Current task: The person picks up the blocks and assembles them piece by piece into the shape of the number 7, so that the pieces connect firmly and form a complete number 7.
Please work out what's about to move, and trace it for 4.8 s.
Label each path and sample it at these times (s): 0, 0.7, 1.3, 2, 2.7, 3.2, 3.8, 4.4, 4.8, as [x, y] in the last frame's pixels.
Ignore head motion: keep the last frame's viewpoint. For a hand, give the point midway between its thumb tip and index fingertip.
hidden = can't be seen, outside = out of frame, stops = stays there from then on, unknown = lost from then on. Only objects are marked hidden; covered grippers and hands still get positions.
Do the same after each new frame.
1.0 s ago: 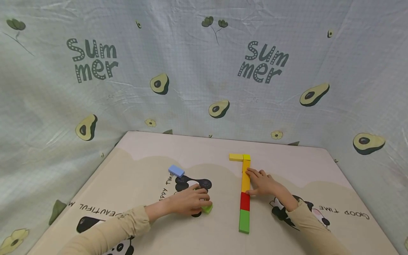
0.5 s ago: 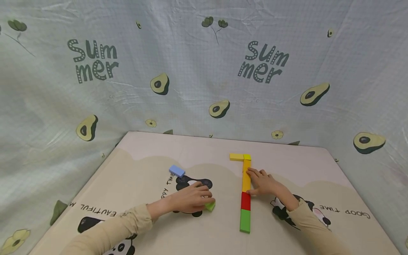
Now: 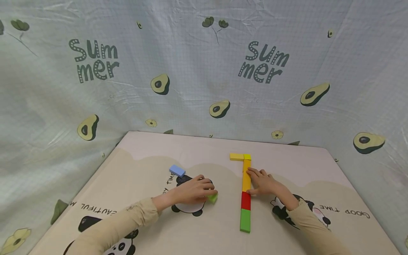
small light green cube block: [213, 198] [218, 177] [221, 164] [223, 158] [223, 157] [223, 156] [224, 156] stops
left hand: [209, 196] [215, 176] [219, 164] [220, 158] stops

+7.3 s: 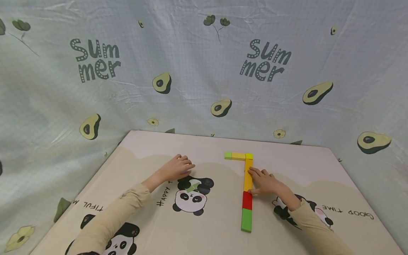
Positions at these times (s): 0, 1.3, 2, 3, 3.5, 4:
light blue rectangular block: hidden [180, 170] [181, 171] [183, 169] [186, 169] [194, 167]
left hand: [190, 170] [178, 171] [178, 171] [179, 169] [183, 168] [191, 166]

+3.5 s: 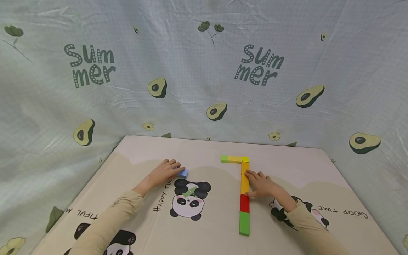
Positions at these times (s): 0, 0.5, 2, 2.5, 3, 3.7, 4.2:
light blue rectangular block: [182, 173] [191, 171] [210, 158] [213, 158] [215, 159] stops
left hand: [179, 172] [188, 170] [206, 158] [209, 158] stops

